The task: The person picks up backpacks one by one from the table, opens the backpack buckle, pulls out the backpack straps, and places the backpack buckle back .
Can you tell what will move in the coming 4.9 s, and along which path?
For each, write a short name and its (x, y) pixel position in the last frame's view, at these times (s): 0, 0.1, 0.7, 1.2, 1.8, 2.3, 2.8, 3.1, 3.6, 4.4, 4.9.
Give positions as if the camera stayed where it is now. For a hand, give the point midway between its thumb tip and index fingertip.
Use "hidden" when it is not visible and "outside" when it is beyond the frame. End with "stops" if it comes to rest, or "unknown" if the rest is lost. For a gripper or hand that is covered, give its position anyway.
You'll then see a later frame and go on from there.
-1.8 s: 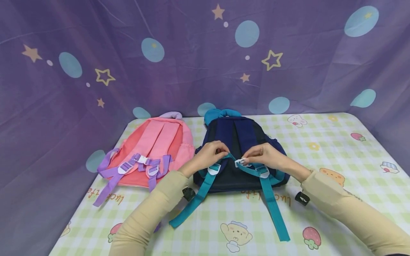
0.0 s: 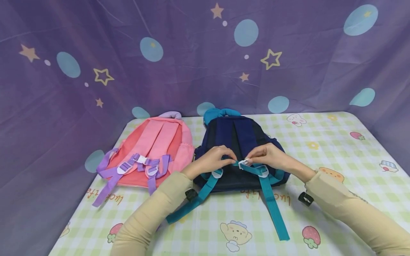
left hand: (231, 162) (231, 162) (223, 156) (218, 155) (217, 155) (218, 156) (221, 159) (222, 162) (226, 165) (222, 164) (210, 165)
right hand: (243, 161) (242, 161) (242, 161) (243, 161) (244, 162) (247, 166) (248, 174) (248, 177) (248, 178) (255, 171) (261, 167)

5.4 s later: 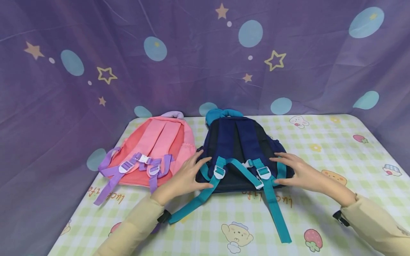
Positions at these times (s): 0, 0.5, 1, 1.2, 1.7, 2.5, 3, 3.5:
navy backpack with teal straps: (242, 148) (242, 148) (241, 149) (242, 148) (250, 149) (266, 149) (277, 148) (288, 148)
left hand: (207, 171) (206, 175) (208, 175) (209, 175) (216, 176) (236, 174) (247, 174) (260, 174)
right hand: (267, 171) (268, 176) (269, 179) (270, 179) (278, 179) (298, 178) (311, 177) (324, 177)

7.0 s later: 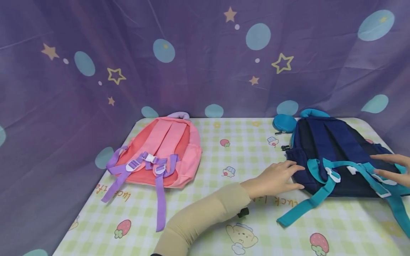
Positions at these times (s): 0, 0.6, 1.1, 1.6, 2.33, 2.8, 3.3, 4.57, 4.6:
left hand: (300, 178) (254, 164) (205, 157) (171, 155) (139, 159) (127, 162) (122, 165) (126, 171) (126, 171)

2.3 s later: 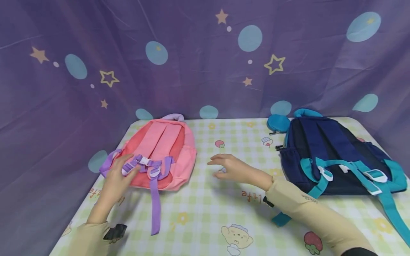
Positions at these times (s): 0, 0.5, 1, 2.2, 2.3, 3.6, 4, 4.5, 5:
pink backpack with purple straps: (156, 152) (156, 152) (156, 152) (156, 152) (156, 152) (178, 151) (185, 151) (197, 150) (207, 149)
left hand: (133, 162) (120, 165) (115, 168) (119, 174) (120, 174) (142, 174) (150, 173) (164, 173) (176, 174)
right hand: (206, 169) (193, 175) (183, 176) (180, 179) (180, 178) (204, 179) (213, 179) (228, 178) (241, 175)

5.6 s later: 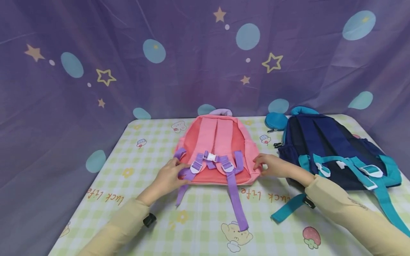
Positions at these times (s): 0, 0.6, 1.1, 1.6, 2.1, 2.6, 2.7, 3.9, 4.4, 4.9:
pink backpack with purple straps: (216, 148) (223, 148) stops
left hand: (186, 175) (196, 177) (200, 178) (194, 172) (203, 161) (212, 158) (213, 157) (216, 159) stops
right hand: (253, 172) (262, 171) (265, 171) (262, 164) (244, 157) (233, 156) (231, 156) (220, 160) stops

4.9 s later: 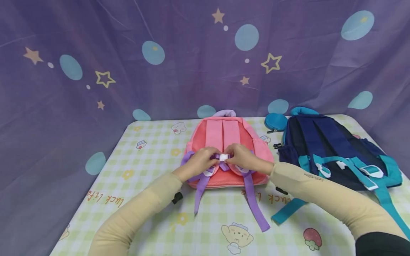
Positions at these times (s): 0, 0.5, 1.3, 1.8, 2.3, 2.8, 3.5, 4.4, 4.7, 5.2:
left hand: (216, 158) (216, 155) (217, 156) (216, 158) (213, 157) (207, 152) (203, 145) (203, 143) (204, 144) (207, 148)
right hand: (220, 159) (220, 157) (220, 158) (222, 159) (224, 159) (226, 160) (226, 161) (221, 149) (218, 147) (216, 149)

